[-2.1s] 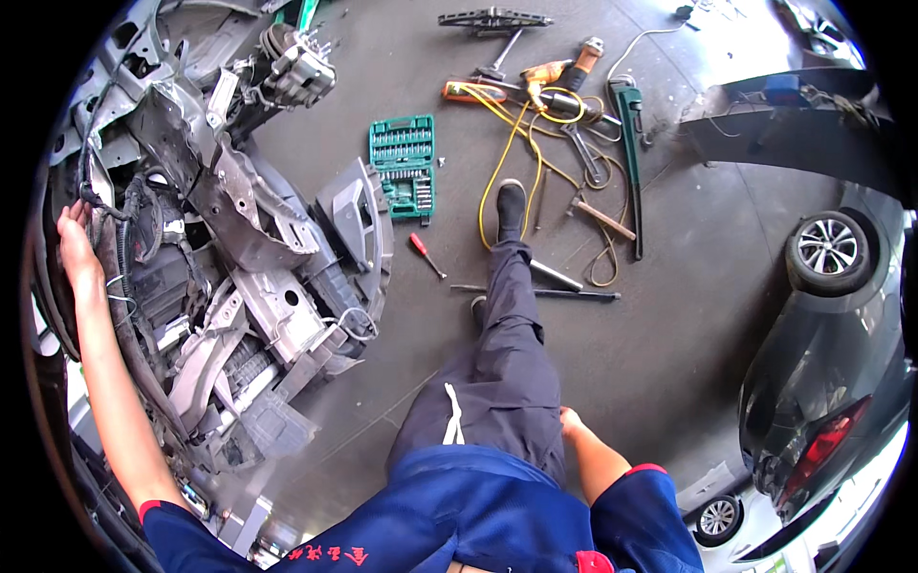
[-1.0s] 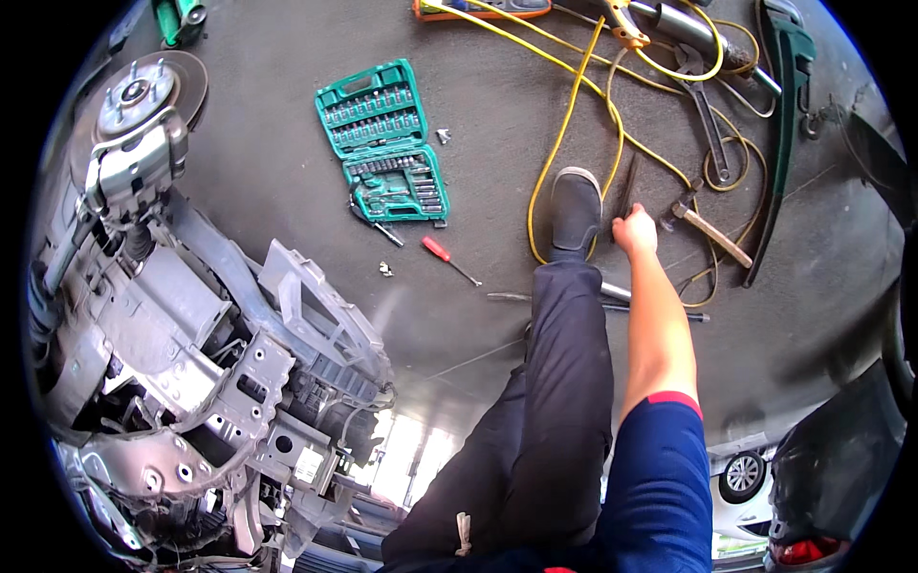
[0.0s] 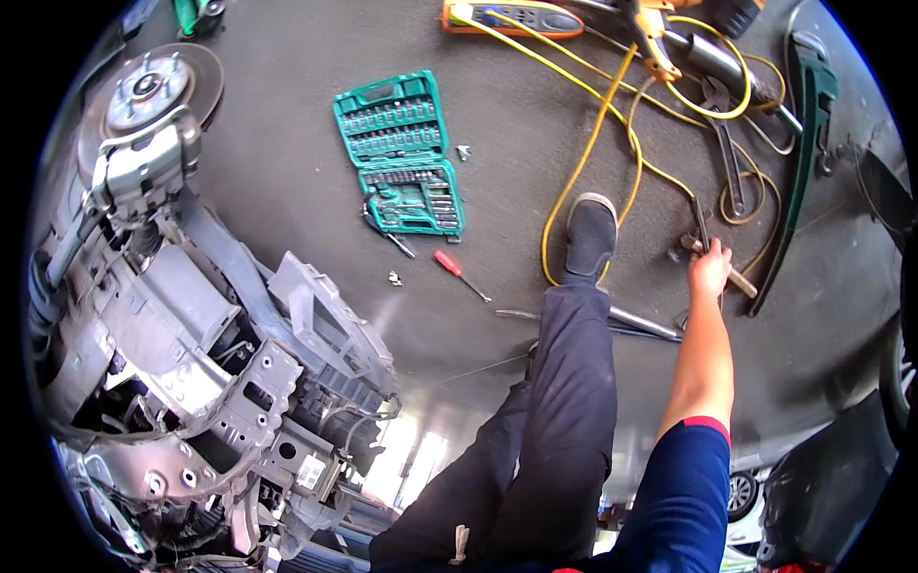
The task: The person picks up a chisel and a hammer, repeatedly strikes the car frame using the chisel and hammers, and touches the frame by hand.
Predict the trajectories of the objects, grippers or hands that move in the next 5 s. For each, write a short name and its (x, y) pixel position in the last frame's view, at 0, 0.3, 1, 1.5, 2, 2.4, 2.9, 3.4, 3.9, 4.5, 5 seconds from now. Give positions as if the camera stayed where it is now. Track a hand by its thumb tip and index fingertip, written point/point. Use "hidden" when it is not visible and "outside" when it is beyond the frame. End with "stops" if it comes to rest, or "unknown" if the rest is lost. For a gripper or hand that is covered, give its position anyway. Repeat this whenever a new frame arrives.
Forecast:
dark steel chisel: (704, 236) (645, 270) (270, 571) hidden hidden hidden hidden hidden hidden hidden hidden
wooden-handled hammer: (720, 265) (668, 288) outside hidden hidden hidden hidden hidden hidden outside outside
right hand: (699, 256)/(712, 244) (653, 281)/(667, 274) (362, 495)/(386, 481) unknown

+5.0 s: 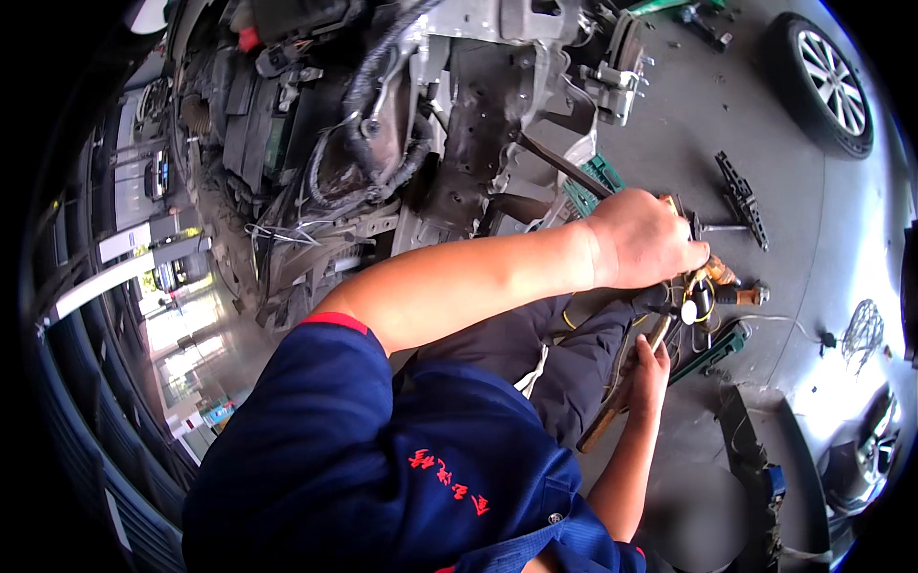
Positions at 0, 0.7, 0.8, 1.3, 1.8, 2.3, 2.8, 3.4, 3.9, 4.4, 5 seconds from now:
wooden-handled hammer: (637, 367) (643, 363) (639, 360) (653, 377) (653, 371) (656, 368) (662, 371) (679, 372) (679, 378) (651, 343) (628, 330)
left hand: (677, 257)/(683, 252) (665, 269)/(664, 266) (667, 265)/(668, 259) (652, 264)/(660, 256) (671, 261)/(669, 259) (669, 251)/(666, 247) (661, 231)/(660, 226) (663, 219)/(660, 216) (663, 214)/(659, 213) (660, 207)/(655, 206) (651, 207)/(652, 203)
right hand: (643, 336)/(641, 342) (658, 324)/(654, 320) (655, 327)/(650, 323) (672, 356)/(664, 339) (665, 349)/(659, 330) (674, 344)/(662, 325) (711, 343)/(679, 331) (706, 354)/(718, 331) (733, 352)/(710, 350) (697, 304)/(661, 331) (696, 321)/(652, 326)

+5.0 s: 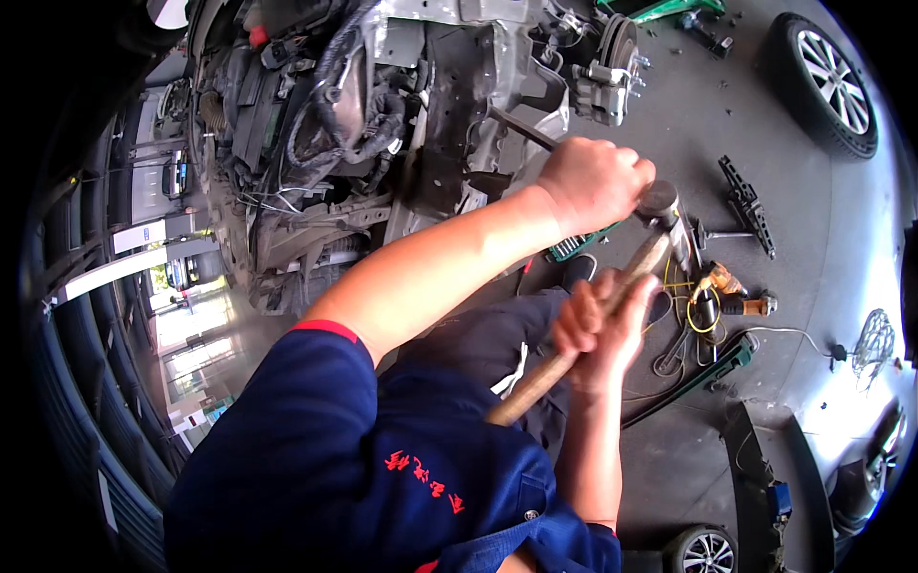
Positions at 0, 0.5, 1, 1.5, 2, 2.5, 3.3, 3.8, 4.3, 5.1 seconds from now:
dark steel chisel: (562, 150) (550, 161) (590, 194) (582, 198) (581, 202) (555, 161) (571, 149) (544, 146) (551, 142) (557, 143)
wooden-handled hammer: (602, 307) (663, 295) (690, 331) (627, 292) (663, 330) (676, 319) (695, 225) (684, 209) (689, 204) (672, 173)
left hand: (625, 180)/(625, 176) (588, 184)/(623, 164) (596, 165)/(618, 158) (587, 166)/(609, 156) (588, 171)/(606, 160) (611, 190)/(633, 166) (647, 194)/(645, 182) (627, 213)/(615, 193) (637, 199)/(634, 185) (624, 193)/(626, 176)
right hand: (680, 297)/(628, 300) (691, 294)/(637, 289) (665, 324)/(650, 301) (620, 299)/(614, 292) (631, 313)/(626, 309) (685, 300)/(666, 312) (692, 179)/(692, 189) (653, 184)/(673, 192) (670, 173)/(667, 183) (654, 184)/(660, 186)

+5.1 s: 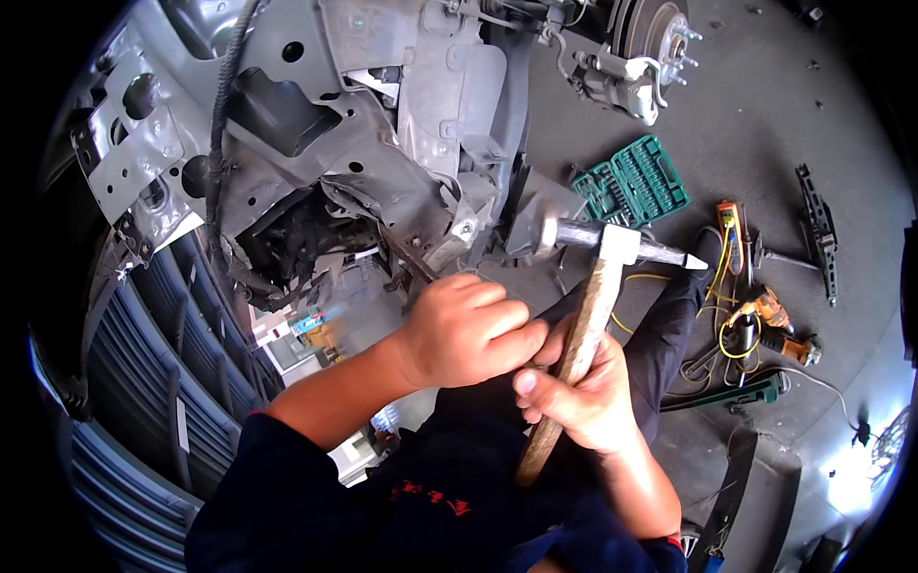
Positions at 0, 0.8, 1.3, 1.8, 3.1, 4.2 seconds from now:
dark steel chisel: (445, 289) (487, 249) (468, 250) (484, 230) (466, 244) (454, 250)
wooden-handled hammer: (581, 344) (651, 282) (650, 272) (739, 336) (681, 379) (694, 442)
left hand: (520, 344)/(528, 326) (588, 293)/(600, 267) (577, 286)/(588, 260) (569, 250)/(588, 212) (556, 255)/(565, 231) (527, 302)/(532, 277)
right hand: (520, 376)/(544, 367) (601, 295)/(621, 293) (584, 304)/(612, 292) (780, 317)/(734, 278) (698, 394)/(654, 396) (720, 455)/(663, 422)

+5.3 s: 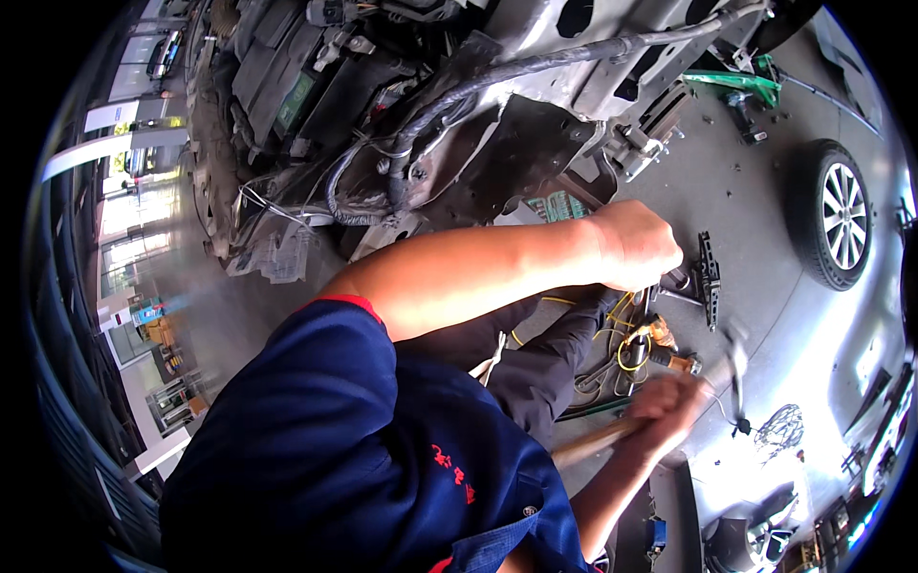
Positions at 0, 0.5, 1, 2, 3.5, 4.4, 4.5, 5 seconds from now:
dark steel chisel: (617, 232) (613, 229) (604, 226) (606, 228) (594, 245) (611, 231) (603, 241) (605, 236)
wooden-handled hammer: (653, 417) (677, 425) (664, 406) (657, 422) (677, 371) (645, 322) (633, 331) (651, 321)
left hand: (651, 274)/(646, 264) (642, 280)/(637, 270) (638, 285)/(634, 274) (629, 281)/(626, 269) (662, 308)/(652, 299) (667, 301)/(652, 293) (660, 305)/(644, 299) (658, 296)/(639, 295)
right hand: (704, 385)/(674, 383) (724, 394)/(694, 391) (699, 376)/(667, 384) (696, 391)/(662, 401) (696, 339)/(679, 352) (701, 303)/(686, 290) (689, 315)/(676, 293) (698, 293)/(687, 279)

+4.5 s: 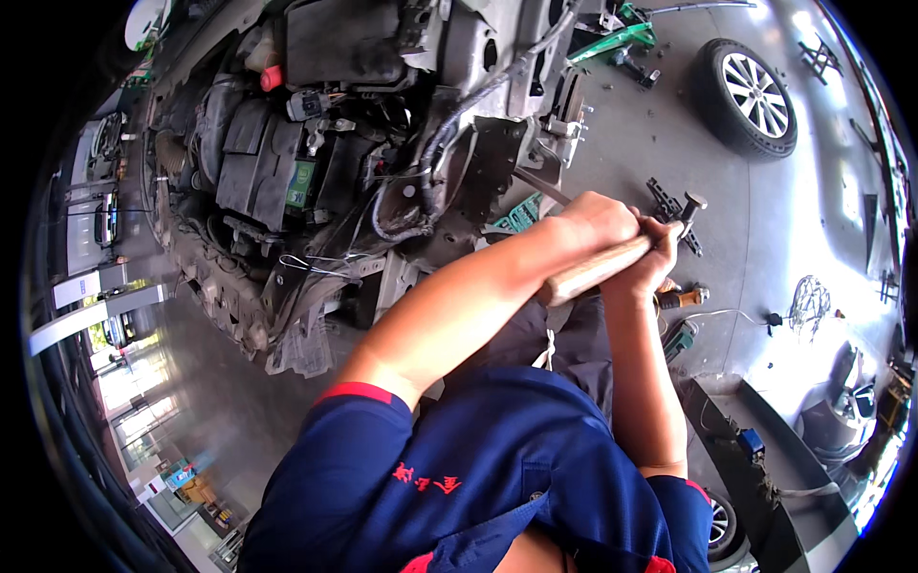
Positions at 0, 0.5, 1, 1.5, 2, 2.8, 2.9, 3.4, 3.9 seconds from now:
dark steel chisel: (571, 205) (570, 197) (572, 190) (564, 203) (570, 193) (574, 185) (570, 188) (595, 236) (591, 186)
wooden-handled hammer: (625, 255) (633, 237) (652, 233) (684, 277) (718, 311) (703, 220) (699, 210) (683, 228) (678, 235)
left hand: (635, 228)/(622, 234) (630, 221)/(616, 230) (629, 233)/(619, 230) (618, 264)/(602, 258) (615, 261)/(606, 251) (628, 221)/(622, 212) (627, 222)/(620, 217) (660, 282)/(653, 274) (656, 237)/(647, 227)
right hand: (658, 220)/(640, 210) (655, 201)/(641, 196) (661, 205)/(655, 209) (685, 244)/(671, 248) (718, 284)/(713, 287) (701, 214)/(697, 224) (696, 209)/(691, 217) (681, 226)/(676, 233) (676, 236)/(672, 241)

